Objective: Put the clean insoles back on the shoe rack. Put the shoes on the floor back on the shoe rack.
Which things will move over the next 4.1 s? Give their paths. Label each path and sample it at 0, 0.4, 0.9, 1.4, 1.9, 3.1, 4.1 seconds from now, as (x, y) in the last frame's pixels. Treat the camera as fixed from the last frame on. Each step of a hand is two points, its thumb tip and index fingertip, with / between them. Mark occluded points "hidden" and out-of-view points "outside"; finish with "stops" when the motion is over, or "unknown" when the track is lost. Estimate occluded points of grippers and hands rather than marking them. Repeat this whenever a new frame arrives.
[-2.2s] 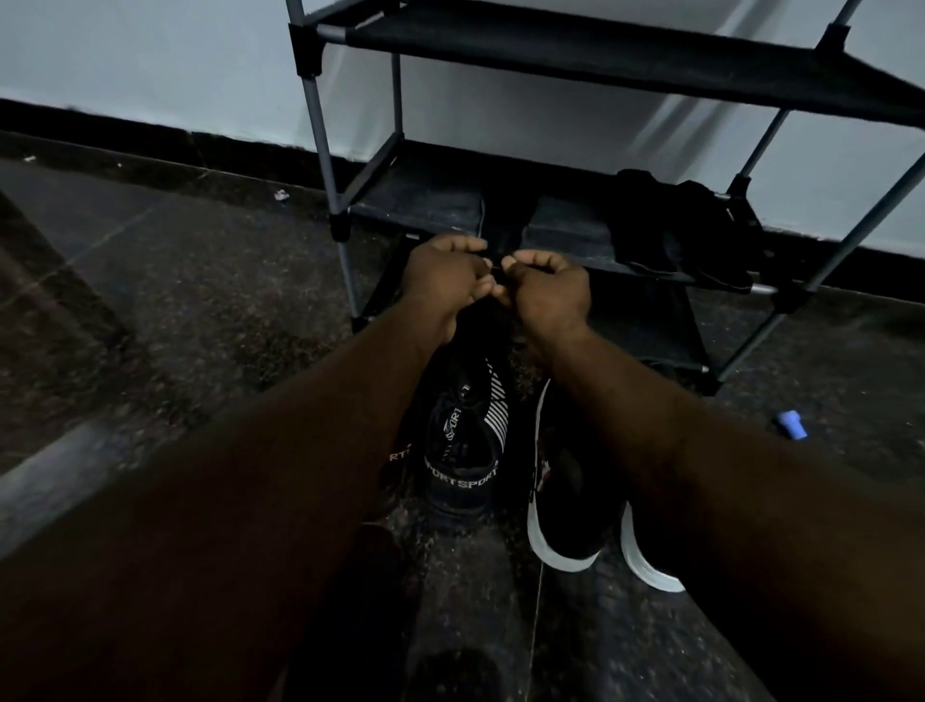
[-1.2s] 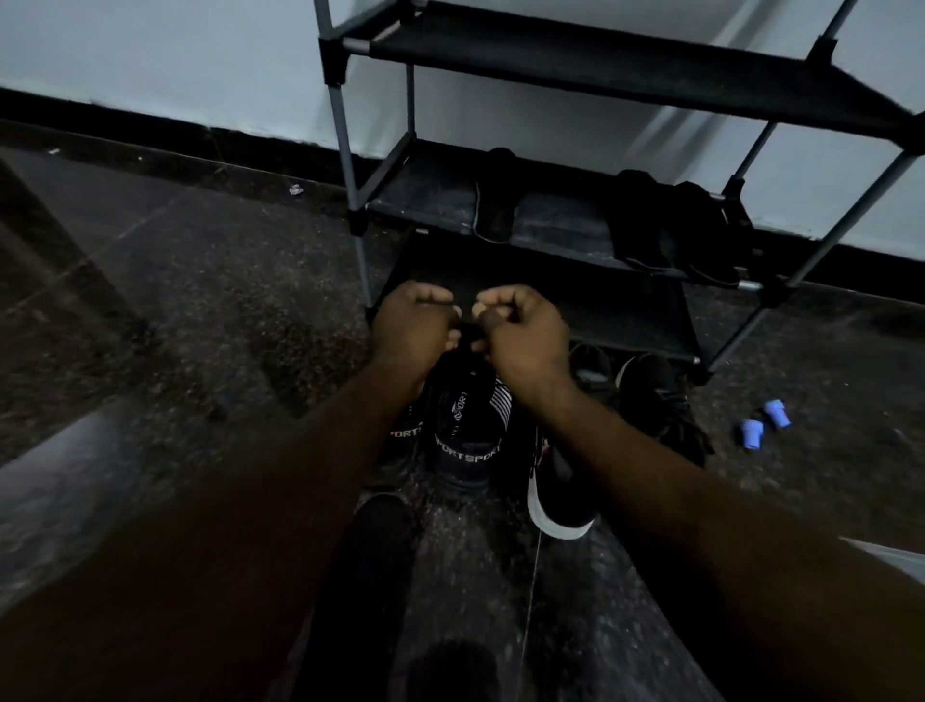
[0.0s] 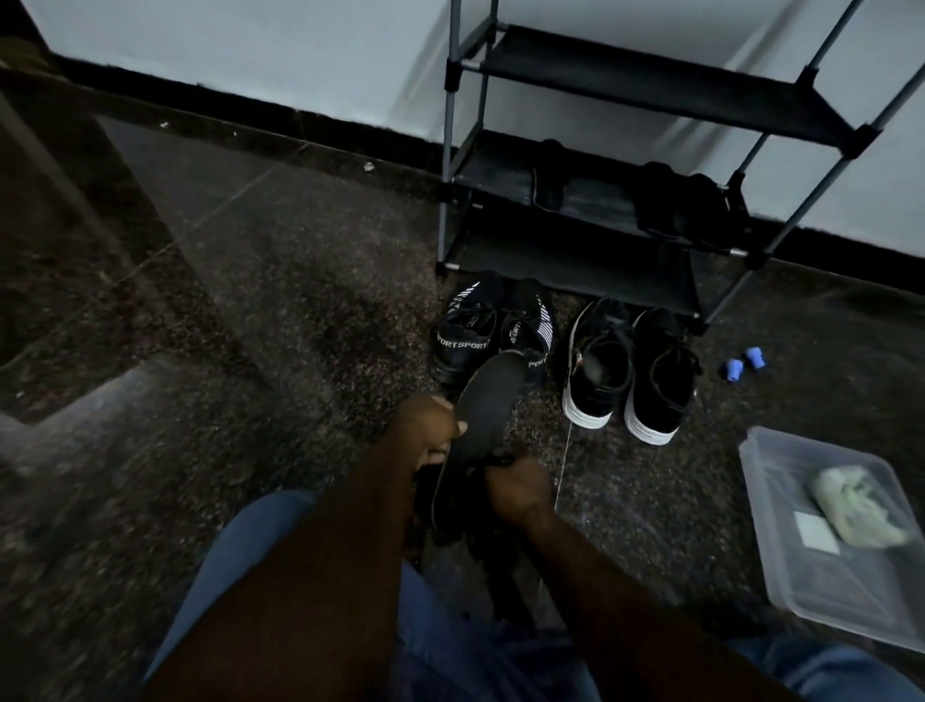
black insole: (478, 431) (496, 316) (498, 183) (510, 177) (514, 169) (505, 166) (505, 166)
left hand: (462, 424)/(459, 415) (485, 349)/(486, 336) (484, 243)/(495, 226) (487, 198)/(488, 194) (502, 196)/(503, 193) (496, 236)/(498, 224) (470, 347)/(468, 339)
right hand: (467, 473)/(474, 468) (489, 392)/(490, 390) (498, 247)/(495, 245) (494, 211)/(509, 205) (513, 195)/(522, 181) (531, 234)/(543, 218) (510, 376)/(509, 360)

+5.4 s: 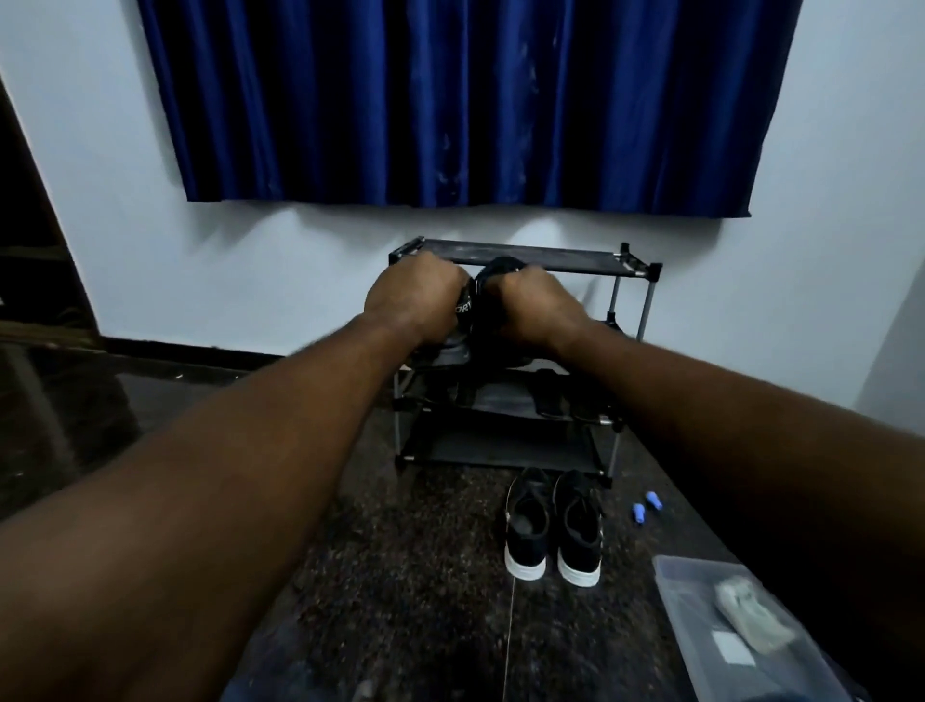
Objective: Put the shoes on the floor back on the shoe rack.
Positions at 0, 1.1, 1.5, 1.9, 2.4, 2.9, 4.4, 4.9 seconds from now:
black sport shoe with white stripes: (454, 316) (423, 171) (420, 124) (417, 130) (420, 177) (425, 219) (425, 229) (425, 229)
black sport shoe with white stripes: (497, 301) (454, 167) (464, 137) (465, 149) (464, 202) (468, 229) stops
left hand: (445, 302)/(460, 294) (415, 149)/(420, 147) (411, 92)/(420, 93) (411, 92)/(420, 94) (413, 164)/(420, 160) (418, 211)/(423, 218) (458, 181)/(468, 178) (541, 269)/(541, 272)
right hand: (487, 317)/(486, 307) (446, 156)/(449, 151) (443, 130)/(453, 123) (447, 136)/(452, 129) (444, 193)/(458, 190) (449, 239)/(459, 226) (489, 199)/(493, 192) (571, 283)/(571, 277)

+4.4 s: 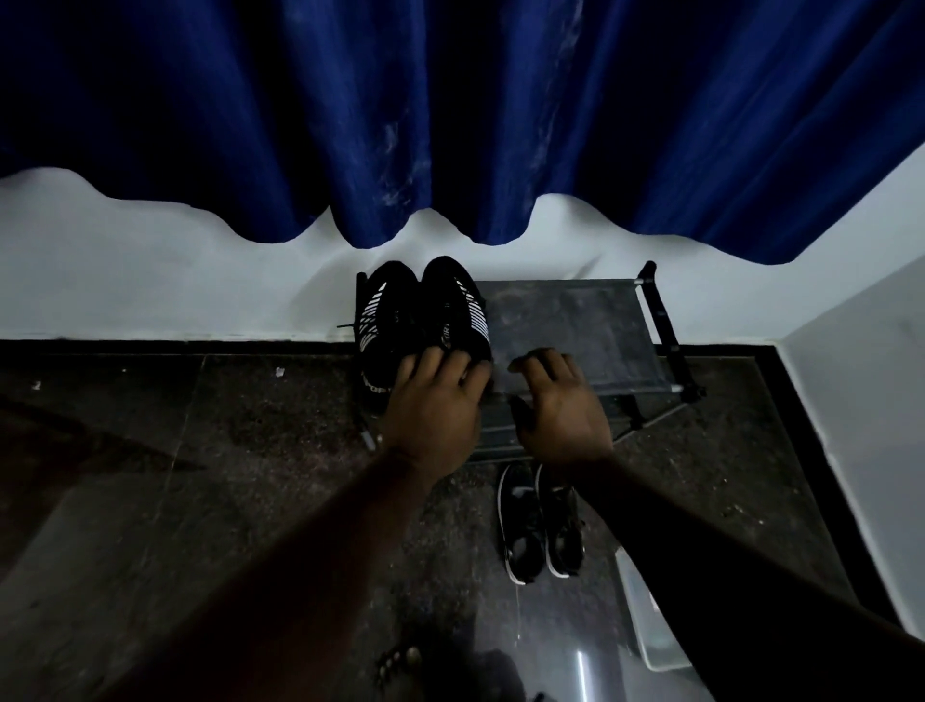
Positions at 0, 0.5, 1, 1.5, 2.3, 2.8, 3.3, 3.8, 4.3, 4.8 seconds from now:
black sneaker with white sole: (520, 524) (520, 524) (520, 524) (529, 518) (535, 529) (584, 504) (626, 474) (594, 352) (571, 314) (570, 310)
black sneaker with white sole: (561, 521) (561, 521) (561, 521) (565, 516) (575, 531) (641, 520) (712, 495) (666, 362) (629, 319) (636, 315)
left hand: (469, 403)/(478, 367) (583, 487)/(575, 461) (585, 548)/(583, 536) (547, 587)/(547, 564) (554, 566)/(546, 560) (613, 572)/(604, 552) (662, 586)/(661, 554) (628, 436)/(632, 411) (593, 372)/(595, 359) (599, 398)/(587, 359)
right hand: (517, 408)/(516, 373) (615, 493)/(608, 455) (625, 548)/(618, 527) (579, 582)/(574, 562) (587, 573)/(592, 563) (652, 590)/(650, 573) (715, 608)/(724, 578) (688, 442)/(683, 419) (654, 395)/(647, 362) (662, 353)/(663, 354)

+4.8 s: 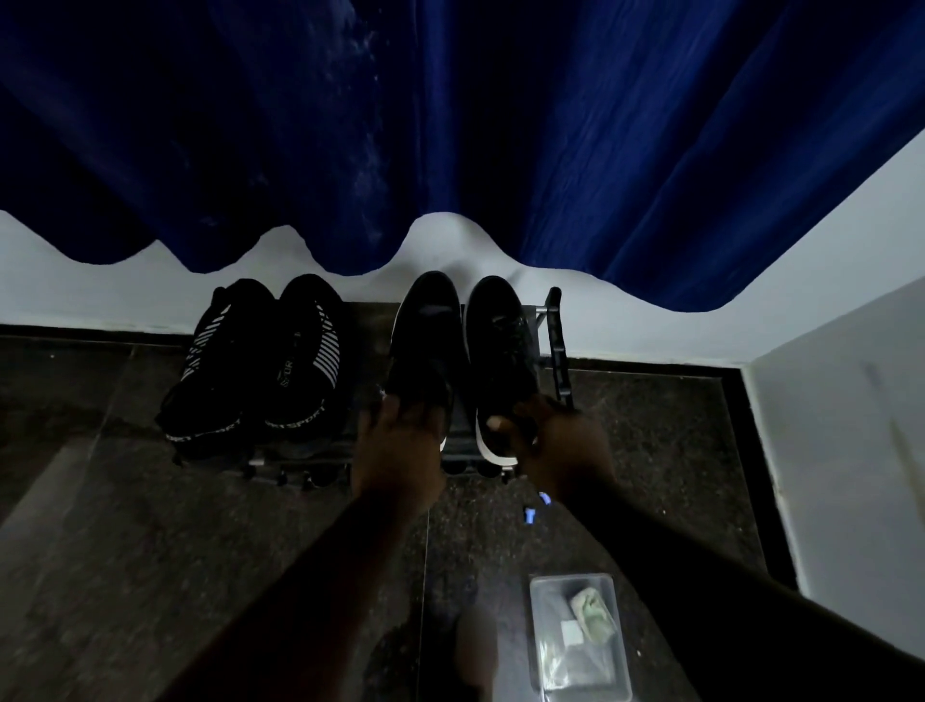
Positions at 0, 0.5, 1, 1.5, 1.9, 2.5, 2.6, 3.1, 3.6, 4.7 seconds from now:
black sport shoe with white stripes: (220, 366) (220, 366) (220, 366) (220, 366) (220, 366) (220, 366) (220, 366) (220, 366) (220, 366) (184, 369)
left hand: (429, 462)/(430, 413) (488, 445)/(494, 423) (492, 440)/(490, 421) (437, 360)/(428, 328) (419, 371)/(426, 351) (409, 384)/(414, 341) (405, 388)/(409, 344) (401, 416)/(401, 386) (328, 442)/(337, 418) (170, 375)/(184, 348)
right hand: (496, 420)/(515, 414) (492, 348)/(499, 335) (522, 422)/(515, 408) (498, 378)/(510, 342) (505, 407)/(506, 390) (450, 395)/(452, 368) (445, 401)/(453, 382) (402, 435)/(413, 411) (366, 428)/(395, 412) (207, 381)/(208, 355)

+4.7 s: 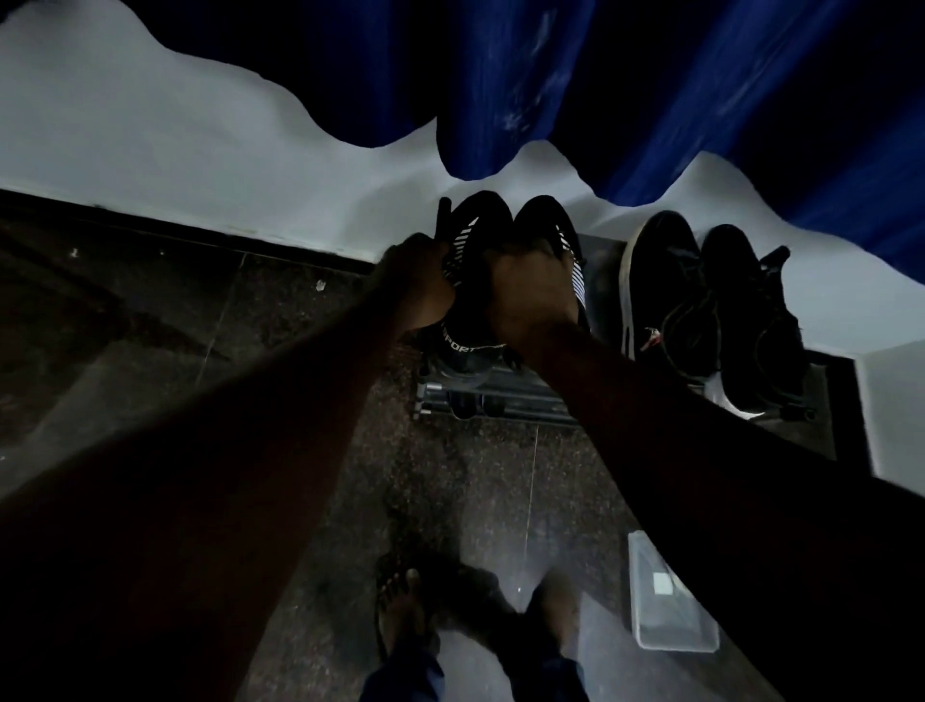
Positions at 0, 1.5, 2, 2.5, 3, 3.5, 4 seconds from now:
black sport shoe with white stripes: (549, 261) (549, 261) (548, 284) (555, 270) (559, 267) (568, 279) (567, 282)
left hand: (441, 282)/(443, 257) (479, 286)/(475, 274) (519, 270)/(518, 242) (553, 273)/(551, 266) (548, 300)/(553, 303) (550, 322)/(562, 319) (542, 349)/(545, 336)
right hand: (494, 293)/(489, 266) (486, 310)/(493, 300) (566, 297)/(572, 275) (565, 323)/(571, 323) (552, 317)/(556, 322) (596, 314)/(602, 314) (565, 342)/(577, 339)

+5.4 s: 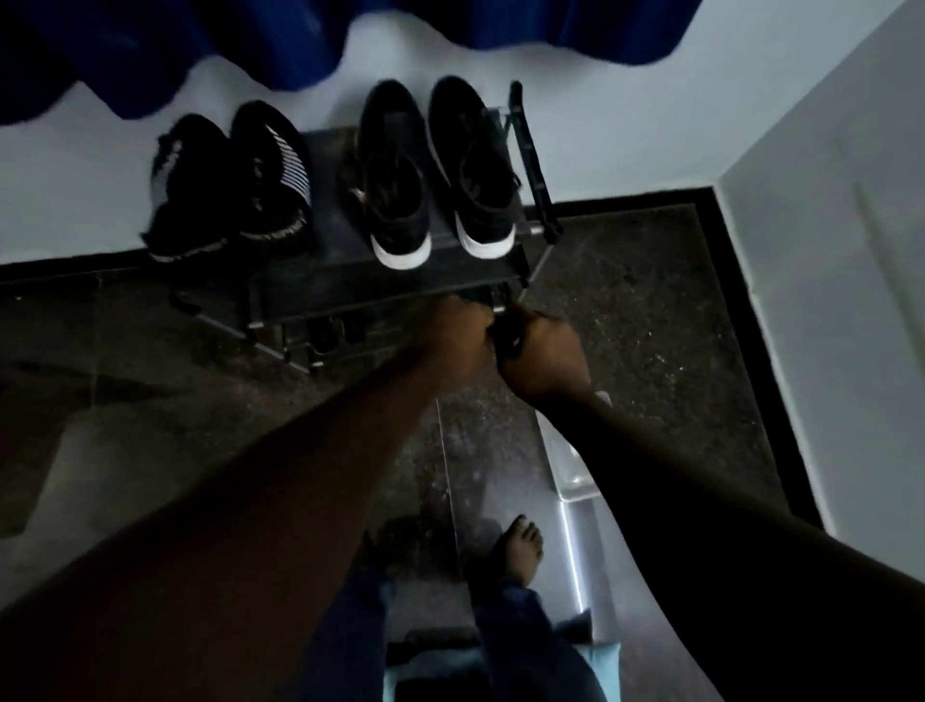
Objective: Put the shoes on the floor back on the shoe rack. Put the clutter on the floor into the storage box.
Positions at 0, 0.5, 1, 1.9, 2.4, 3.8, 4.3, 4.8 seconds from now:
small blue plastic cap: hidden (544, 360) (537, 365) hidden hidden (544, 398) stops
small blue plastic cap: hidden (541, 342) (541, 342) (558, 383) (561, 415) (554, 398) stops
clear plastic storage box: (572, 460) (572, 460) (572, 460) (572, 460) (572, 460) (570, 436) (556, 362) (551, 334)
right hand: (492, 336)/(498, 323) (566, 388)/(565, 385) (538, 366)/(540, 350) (558, 388)/(559, 382) (566, 421)/(570, 415) (605, 459)/(612, 448) (593, 385)/(595, 378) (582, 370)/(600, 366)

